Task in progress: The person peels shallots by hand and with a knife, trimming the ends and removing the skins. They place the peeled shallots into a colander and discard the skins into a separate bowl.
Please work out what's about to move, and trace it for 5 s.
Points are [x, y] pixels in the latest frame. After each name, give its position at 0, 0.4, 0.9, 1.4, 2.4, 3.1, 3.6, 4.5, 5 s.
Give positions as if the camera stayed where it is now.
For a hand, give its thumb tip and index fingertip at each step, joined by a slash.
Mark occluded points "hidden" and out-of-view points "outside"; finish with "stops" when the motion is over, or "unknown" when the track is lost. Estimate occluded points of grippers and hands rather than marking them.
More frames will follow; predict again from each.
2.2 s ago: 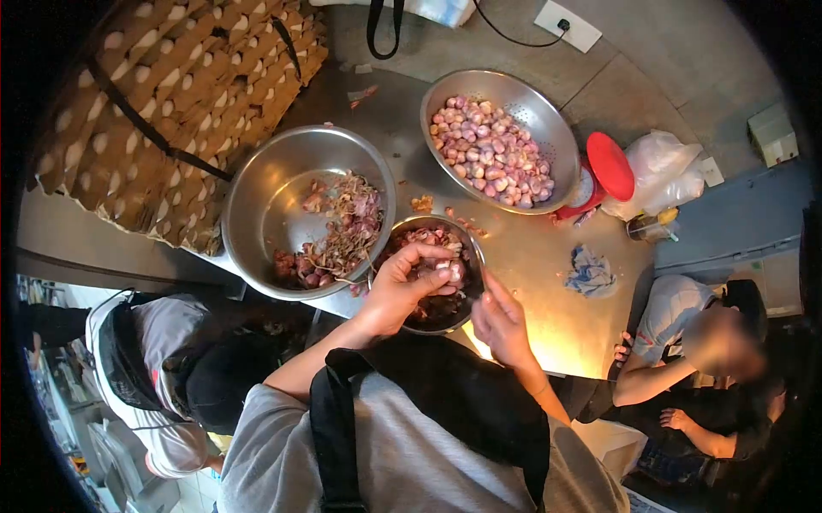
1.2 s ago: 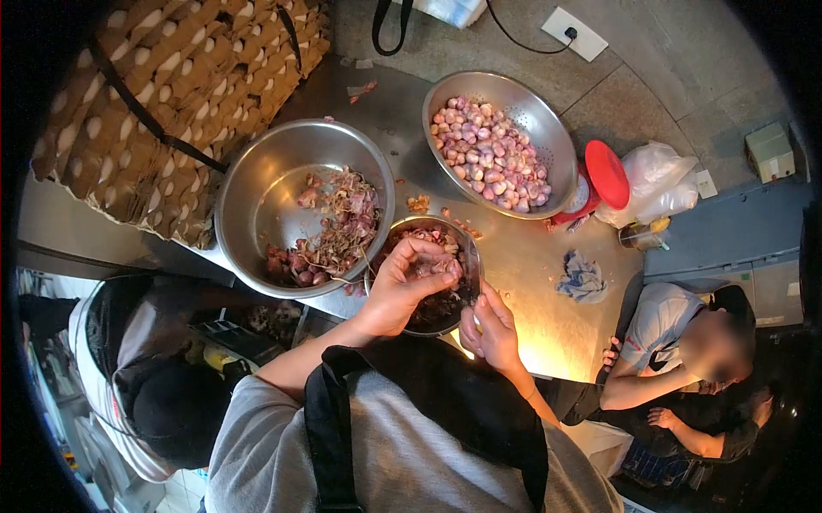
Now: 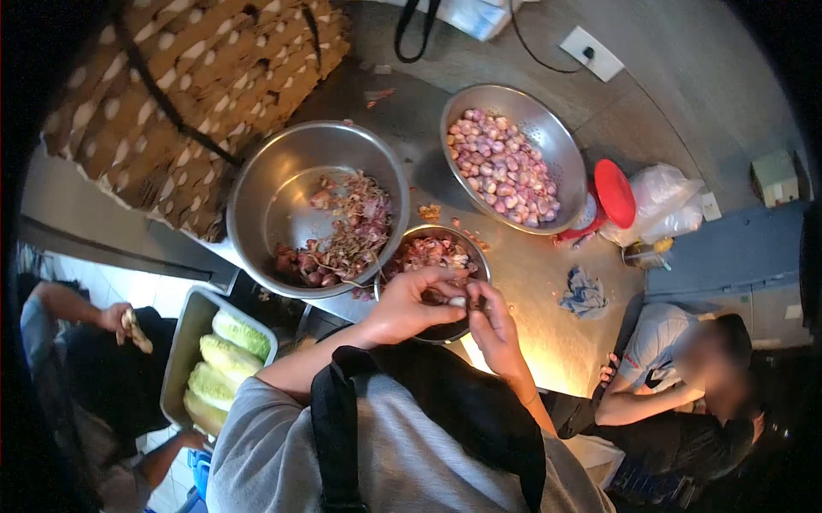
paring knife: [469, 303] [432, 197] [465, 288] [465, 290] [479, 275] [524, 265] [467, 284] [480, 281] [492, 274]
small pale shallot: [456, 301] [434, 282] [455, 275] [457, 292] [466, 285] [459, 281] [451, 280] [457, 281] [461, 271]
left hand: [458, 313]/[467, 280] [423, 277]/[439, 266] [439, 273]/[452, 261] [454, 290]/[460, 279] [462, 296]/[467, 271] [453, 286]/[461, 267] [457, 288]/[450, 262] [454, 283]/[457, 271] [447, 276]/[455, 261]
right hand: [476, 313]/[475, 282] [454, 237]/[458, 202] [469, 321]/[473, 284] [466, 319]/[478, 287] [487, 303]/[483, 294] [532, 288]/[517, 275] [477, 317]/[473, 281] [486, 309]/[480, 279] [493, 297]/[490, 273]

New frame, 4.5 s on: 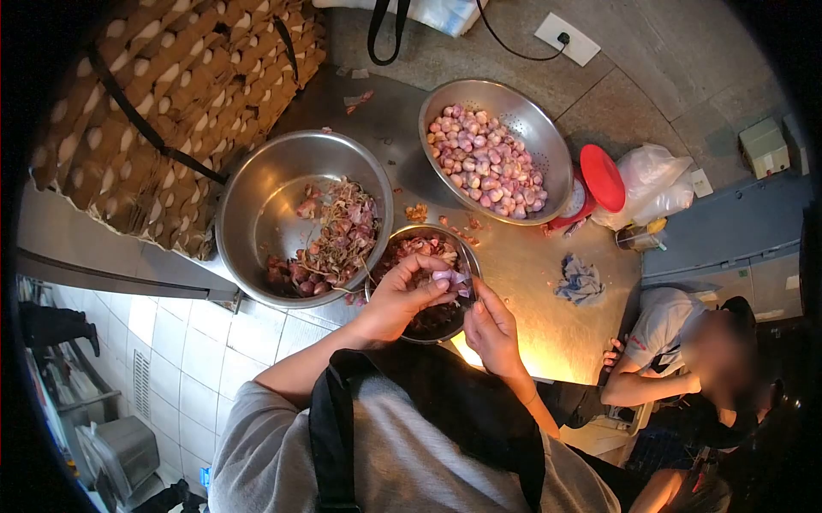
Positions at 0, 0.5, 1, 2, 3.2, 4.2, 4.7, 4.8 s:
paring knife: [467, 277] [480, 268] [495, 259] [445, 289] [467, 276] [477, 275] [473, 266] [470, 264]
small pale shallot: [444, 278] [447, 269] [446, 281] [438, 280] [457, 282] [426, 251] hidden hidden
left hand: [441, 281]/[444, 269] [434, 275]/[441, 258] [438, 284]/[434, 264] [446, 298]/[428, 261] [447, 292]/[434, 265] [423, 245]/[425, 241] [481, 99]/[478, 81] [451, 112]/[450, 93]
right hand: [476, 305]/[468, 275] [482, 292]/[478, 268] [497, 290]/[492, 264] [456, 315]/[461, 275] [475, 304]/[465, 280] [477, 300]/[474, 270] [476, 293]/[467, 273] [473, 292]/[468, 269]

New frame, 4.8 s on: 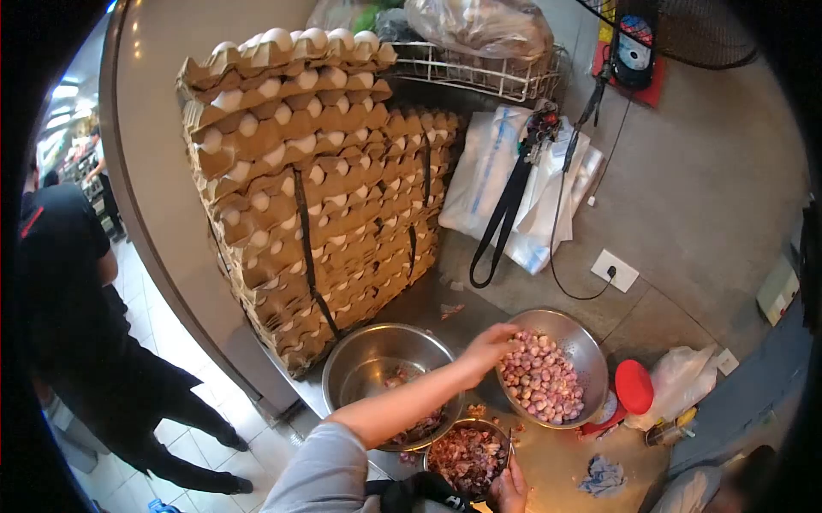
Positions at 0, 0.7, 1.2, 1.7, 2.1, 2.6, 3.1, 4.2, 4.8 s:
paring knife: [509, 449] [500, 450] [500, 449] [498, 447] [496, 446] [497, 452] [498, 447] [487, 452] [505, 445]
shallot cluster with dry stalks: hidden hidden hidden hidden [417, 378] [417, 369] [487, 434] [483, 449] [487, 452]
left hand: [519, 345]/[521, 329] [414, 422]/[414, 407] [425, 387]/[418, 384] [416, 382]/[413, 372] [420, 385]/[419, 380] [425, 350]/[415, 376] [484, 439]/[490, 424] [485, 451]/[490, 442] [484, 447]/[491, 438]
right hand: [506, 468]/[506, 453] [495, 468]/[497, 452] [496, 467]/[498, 453] [495, 469]/[496, 454] [493, 468]/[494, 454] [493, 470]/[494, 456] [496, 473]/[500, 451] [488, 472]/[490, 462] [507, 463]/[503, 461]

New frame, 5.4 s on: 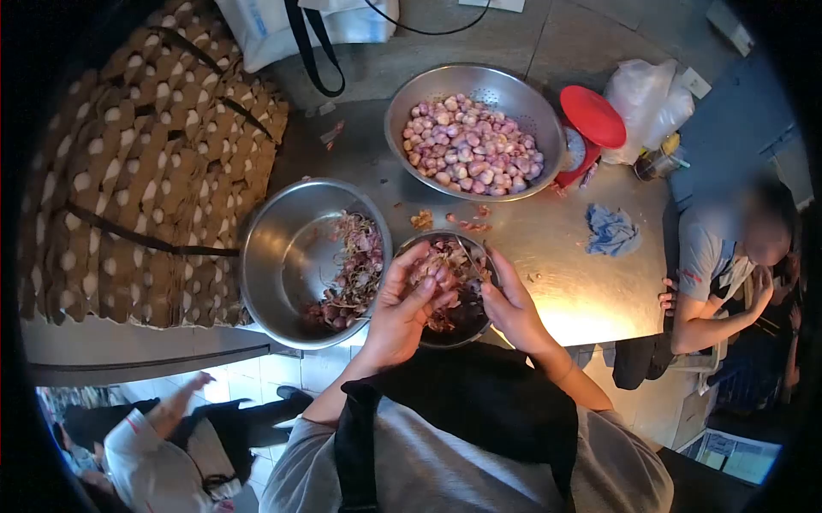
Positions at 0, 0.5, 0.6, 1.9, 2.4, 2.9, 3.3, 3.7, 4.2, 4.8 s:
paring knife: [474, 262] [465, 278] [472, 271] [445, 262] [456, 247] [452, 244] [453, 247] [453, 244] [451, 236] [460, 235]
shallot cluster with dry stalks: [443, 272] [444, 269] [446, 270] [428, 257] [436, 243] [436, 244] [435, 245] [439, 243] stops
left hand: [429, 283]/[427, 250] [432, 279]/[433, 253] [430, 276]/[434, 253] [440, 272]/[435, 252] [449, 252]/[438, 232] [449, 251]/[442, 231] [445, 255]/[444, 234] [446, 245]/[445, 228] [449, 249]/[444, 224] [440, 243]/[449, 226]
right hand: [486, 285]/[481, 258] [479, 299]/[465, 271] [485, 294]/[469, 267] [456, 288]/[449, 258] [465, 267]/[456, 251] [460, 262]/[451, 251] [463, 261]/[454, 258] [461, 260]/[455, 242] [461, 255]/[453, 240] [470, 258]/[462, 235]

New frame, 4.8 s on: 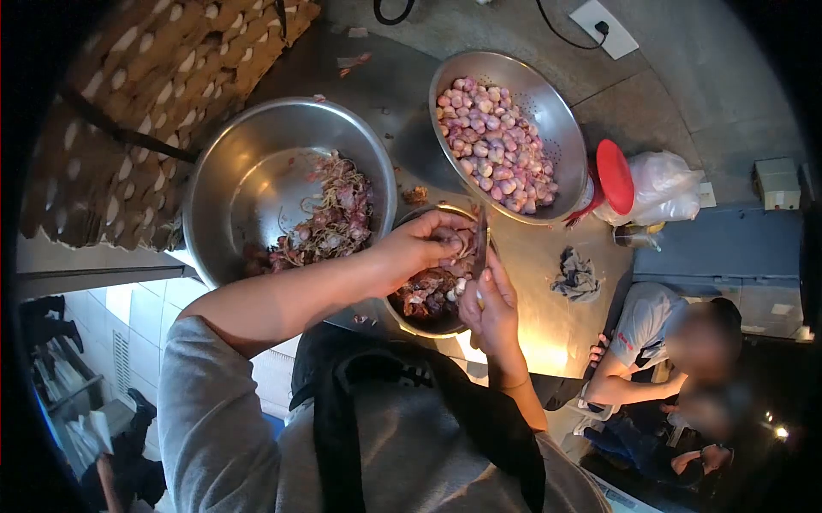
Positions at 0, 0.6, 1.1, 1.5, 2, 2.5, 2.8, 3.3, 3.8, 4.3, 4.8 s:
paring knife: [480, 244] [497, 271] [487, 260] [516, 247] [522, 248] [520, 260] [492, 266] [485, 256] [482, 252] [483, 251] [501, 237]
shallot cluster with dry stalks: [460, 244] [465, 261] [466, 256] [471, 241] [397, 179] hidden hidden hidden hidden hidden hidden
small purple shallot: hidden hidden hidden [495, 249] [502, 252] [500, 261] [475, 246] [477, 249] [471, 250] [478, 257] [485, 275]
left hand: [459, 245]/[471, 229] [458, 246]/[476, 239] [460, 251]/[465, 241] [461, 238]/[472, 222] [385, 199]/[402, 178] [494, 274]/[499, 258] [471, 234]/[475, 227] [474, 243]/[471, 236] [470, 242]/[468, 235] [474, 254]/[470, 242] [484, 279]/[489, 269]
right hand: [485, 273]/[479, 243] [495, 302]/[496, 269] [489, 292]/[491, 257] [524, 272]/[499, 254] [532, 273]/[512, 256] [528, 291]/[506, 262] [498, 301]/[498, 259] [485, 289]/[489, 253] [485, 287]/[488, 251] [485, 287]/[485, 255] [506, 267]/[498, 249]

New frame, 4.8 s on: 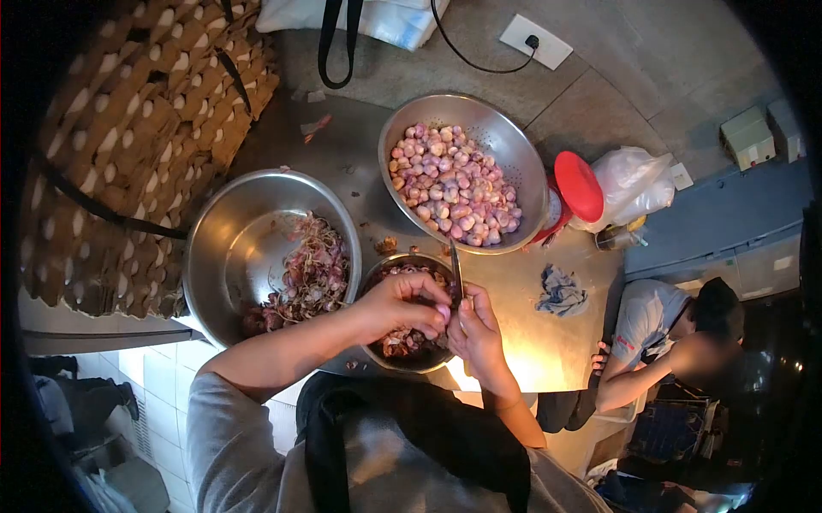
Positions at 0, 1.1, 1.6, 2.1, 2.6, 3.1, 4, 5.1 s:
paring knife: [456, 274] [453, 295] [439, 289] [454, 292] stops
small purple shallot: [442, 312] [439, 286] [428, 294] [438, 286] stops
left hand: [440, 315]/[445, 305] [433, 296]/[437, 280] [433, 300]/[428, 286] [433, 293]/[434, 279] [434, 298]/[435, 285] [432, 284]/[437, 271] [432, 293]/[439, 276] [431, 295]/[430, 278]
right hand: [464, 301]/[457, 286] [459, 321]/[455, 289] [449, 320]/[452, 287] [460, 320]/[461, 284] [459, 317]/[452, 288] [468, 319]/[451, 295] [454, 321]/[452, 289] [460, 320]/[456, 288]

